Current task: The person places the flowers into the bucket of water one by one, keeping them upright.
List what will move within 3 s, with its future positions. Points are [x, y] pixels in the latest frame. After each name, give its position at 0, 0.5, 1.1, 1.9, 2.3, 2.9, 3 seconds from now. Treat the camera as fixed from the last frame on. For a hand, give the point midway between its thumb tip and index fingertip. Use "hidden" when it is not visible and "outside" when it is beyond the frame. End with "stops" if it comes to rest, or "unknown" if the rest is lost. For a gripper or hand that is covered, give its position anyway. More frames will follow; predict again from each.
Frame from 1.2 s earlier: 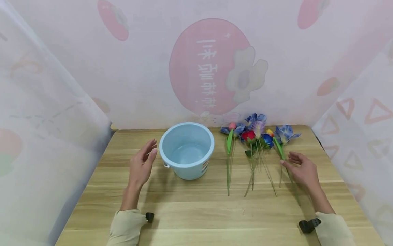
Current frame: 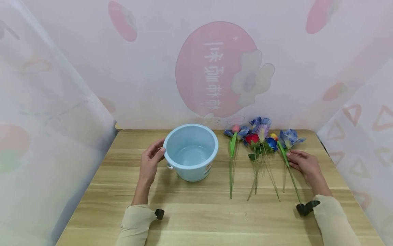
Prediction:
blue iris flower: [289, 139] [290, 139] [290, 136] [290, 116] [283, 110] [262, 104] [259, 103]
right hand: [279, 151] [276, 152] [278, 149] [278, 131] [269, 126] [250, 122] [247, 122]

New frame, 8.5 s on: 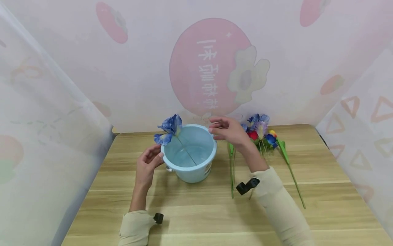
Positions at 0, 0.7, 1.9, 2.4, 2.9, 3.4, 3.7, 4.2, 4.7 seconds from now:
pink tulip: [231, 148] [231, 148] [231, 148] [231, 148] [229, 143] [231, 142] [233, 137] [235, 130] [231, 123]
right hand: [202, 125] [226, 130] [230, 145] [225, 148] [222, 150] [224, 149] [226, 145] [226, 138] [224, 131]

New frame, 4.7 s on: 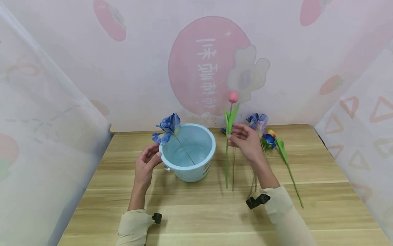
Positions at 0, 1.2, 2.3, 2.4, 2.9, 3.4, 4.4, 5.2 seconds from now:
pink tulip: [230, 123] [215, 89] [202, 102] [201, 102] [194, 111] [187, 116] [181, 122] [181, 124]
right hand: [222, 130] [206, 98] [195, 110] [194, 112] [189, 118] [183, 123] [176, 129] [177, 130]

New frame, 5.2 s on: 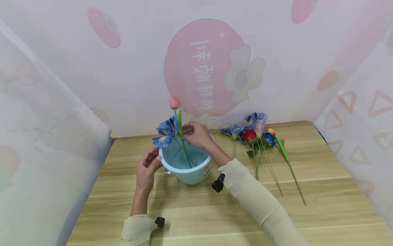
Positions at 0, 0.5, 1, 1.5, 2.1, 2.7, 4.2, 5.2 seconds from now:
right hand: [176, 133] [180, 131] [201, 129] [230, 134] [245, 139] [248, 145] [243, 153] [242, 148]

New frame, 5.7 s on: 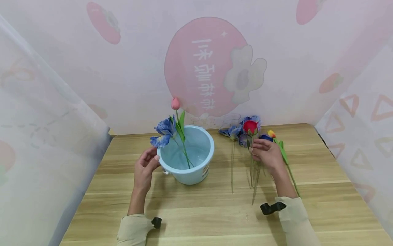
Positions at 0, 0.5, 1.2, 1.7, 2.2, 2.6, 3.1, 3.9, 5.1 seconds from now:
red rose: [250, 127] [250, 124] [245, 115] [243, 113] [232, 103] [224, 93] [214, 87] [193, 103] [184, 110]
right hand: [244, 144] [244, 143] [238, 135] [235, 134] [224, 125] [214, 116] [203, 110] [189, 122] [181, 128]

